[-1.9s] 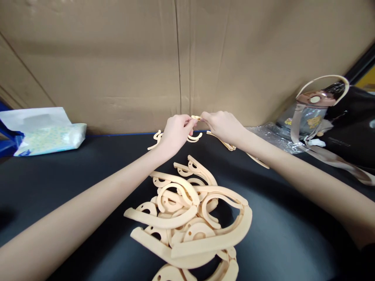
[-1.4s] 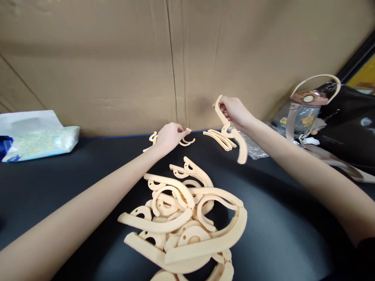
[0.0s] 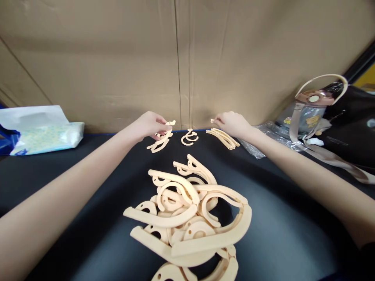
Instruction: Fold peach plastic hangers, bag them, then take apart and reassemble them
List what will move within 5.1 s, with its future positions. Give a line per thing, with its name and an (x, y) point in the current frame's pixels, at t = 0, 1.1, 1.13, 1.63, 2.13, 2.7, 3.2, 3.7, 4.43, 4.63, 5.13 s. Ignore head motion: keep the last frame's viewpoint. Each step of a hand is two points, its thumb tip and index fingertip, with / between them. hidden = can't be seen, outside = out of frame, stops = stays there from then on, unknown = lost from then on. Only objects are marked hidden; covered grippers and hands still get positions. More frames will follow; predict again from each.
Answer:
peach plastic folding hanger: (218, 123) (223, 138) (223, 138) hidden hidden hidden hidden hidden hidden hidden hidden
peach plastic folding hanger: (175, 200) (175, 200) (175, 202) (204, 151) (223, 138) (222, 140) (223, 131) (240, 118) (181, 124) (178, 132) (173, 140)
left hand: (173, 129)/(169, 132) (184, 140)/(174, 146) (183, 139)/(173, 146) (184, 113)/(189, 122) (187, 123)/(186, 126) (189, 125)/(191, 130) (185, 123)/(182, 130) (170, 120)/(165, 121) (187, 125)/(181, 126) (190, 134)/(185, 134) (190, 137)/(190, 133)
right hand: (215, 121)/(217, 126) (174, 182)/(194, 179) (173, 182)/(191, 180) (188, 120)/(194, 130) (198, 116)/(205, 126) (205, 123)/(200, 124) (216, 118)/(215, 125) (214, 98)/(210, 104) (201, 115)/(208, 115) (198, 128)/(197, 128) (213, 121)/(211, 126)

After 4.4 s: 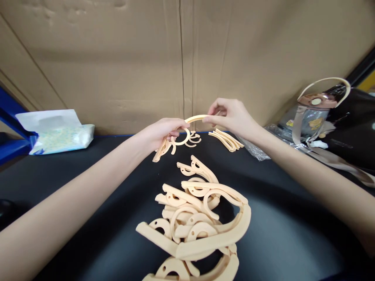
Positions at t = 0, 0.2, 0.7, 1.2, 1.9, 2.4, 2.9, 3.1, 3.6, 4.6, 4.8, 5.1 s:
peach plastic folding hanger: (185, 126) (181, 134) (177, 142) (185, 132) (197, 117) (202, 117) (204, 114) (203, 109) (209, 119) (234, 135) (237, 138) (198, 121)
left hand: (190, 127)/(184, 128) (193, 136)/(188, 136) (193, 139)/(193, 135) unknown
right hand: (203, 118)/(210, 117) (201, 130)/(200, 130) (215, 123)/(213, 128) (212, 126)/(216, 128) (204, 118)/(201, 117) (204, 118)/(199, 118) (207, 128)/(200, 115) (205, 117)/(210, 124) (209, 137)/(207, 129) (215, 110)/(212, 119) (222, 101)/(218, 110) (224, 105)/(226, 104)

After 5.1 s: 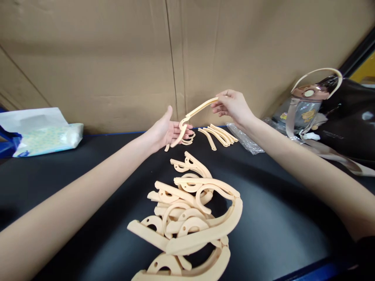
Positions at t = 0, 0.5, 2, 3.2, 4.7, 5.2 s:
peach plastic folding hanger: (190, 117) (188, 126) (215, 132) (218, 138) hidden hidden
peach plastic folding hanger: (217, 214) (217, 214) (217, 214) (224, 198) (236, 137) (212, 127)
left hand: (177, 109)/(189, 129) (190, 123)/(191, 134) (166, 148)/(159, 123) (199, 159)/(186, 170) (190, 125)/(189, 135) (170, 116)/(170, 125)
right hand: (216, 100)/(218, 99) (199, 125)/(196, 126) (210, 131)/(210, 128) (213, 183)/(222, 181) (210, 117)/(209, 121) (218, 90)/(214, 95)

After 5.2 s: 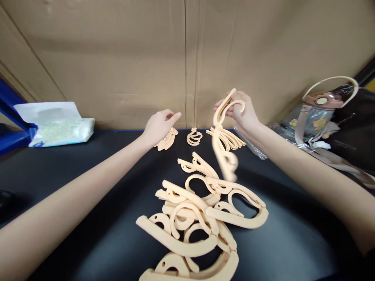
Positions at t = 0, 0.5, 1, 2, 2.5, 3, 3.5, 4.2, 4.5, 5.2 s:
peach plastic folding hanger: (221, 129) (194, 110) (189, 117) (191, 128) (190, 124) (185, 124) (194, 113) (205, 121) (228, 127) (206, 109)
left hand: (180, 115)/(179, 124) (195, 118)/(199, 123) (196, 121)/(193, 125) (205, 140)/(192, 139) (210, 133)/(198, 136) (185, 104)/(197, 113) (185, 101)/(193, 110) (199, 119)/(201, 129) (196, 120)/(198, 126) (191, 106)/(195, 122)
right hand: (230, 93)/(226, 97) (221, 108)/(221, 104) (196, 147)/(189, 114) (212, 127)/(209, 130) (219, 127)/(220, 132) (202, 108)/(193, 134) (195, 124)/(201, 131) (208, 121)/(207, 123) (219, 112)/(216, 121) (218, 103)/(220, 100)

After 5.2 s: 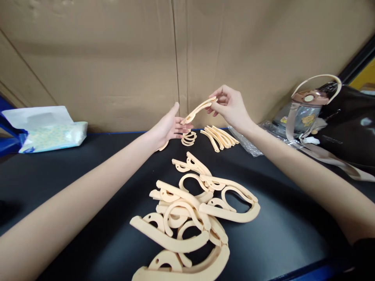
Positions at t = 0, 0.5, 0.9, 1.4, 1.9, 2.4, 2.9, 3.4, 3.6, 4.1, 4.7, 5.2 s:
peach plastic folding hanger: (198, 110) (190, 122) (193, 126) (219, 123) (221, 133) (218, 136) hidden hidden hidden hidden hidden hidden
peach plastic folding hanger: (233, 200) (233, 200) (233, 200) (233, 200) (233, 200) (232, 200) (217, 160) (220, 148) (219, 147) (217, 153) (223, 134) (224, 129)
left hand: (183, 107)/(188, 123) (189, 124)/(191, 127) (196, 126)/(194, 133) (174, 125)/(173, 128) (167, 129)/(164, 125) (182, 120)/(180, 122) (209, 133)/(208, 135) (201, 129)/(197, 133) (196, 127)/(193, 132) (190, 133)/(185, 137) (177, 132)/(169, 128) (176, 145)/(173, 124)
right hand: (209, 104)/(211, 100) (202, 119)/(202, 118) (203, 127)/(200, 128) (217, 121)/(219, 126) (206, 127)/(212, 132) (213, 195)/(224, 182) (206, 142)/(213, 144) (205, 125)/(203, 126) (208, 123)/(202, 125) (198, 130)/(201, 136) (207, 119)/(209, 129) (210, 114)/(208, 123)

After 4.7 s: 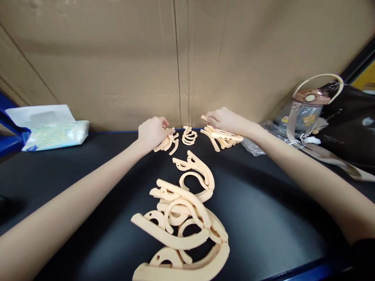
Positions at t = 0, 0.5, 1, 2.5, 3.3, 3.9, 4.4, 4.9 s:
peach plastic folding hanger: (224, 133) (224, 128) (226, 118) (180, 138) (180, 127) (197, 110) (224, 137) (221, 142)
left hand: (177, 130)/(170, 127) (176, 144)/(173, 123) (198, 112)/(203, 130) (195, 140)/(192, 139) (179, 105)/(183, 102) (186, 113)/(189, 119) (194, 122)/(192, 130) (195, 128)/(189, 128)
right hand: (208, 118)/(209, 128) (210, 113)/(208, 123) (236, 86)/(222, 87) (208, 117)/(208, 124) (194, 116)/(192, 137) (204, 108)/(202, 112) (203, 120)/(204, 127) (215, 107)/(210, 114)

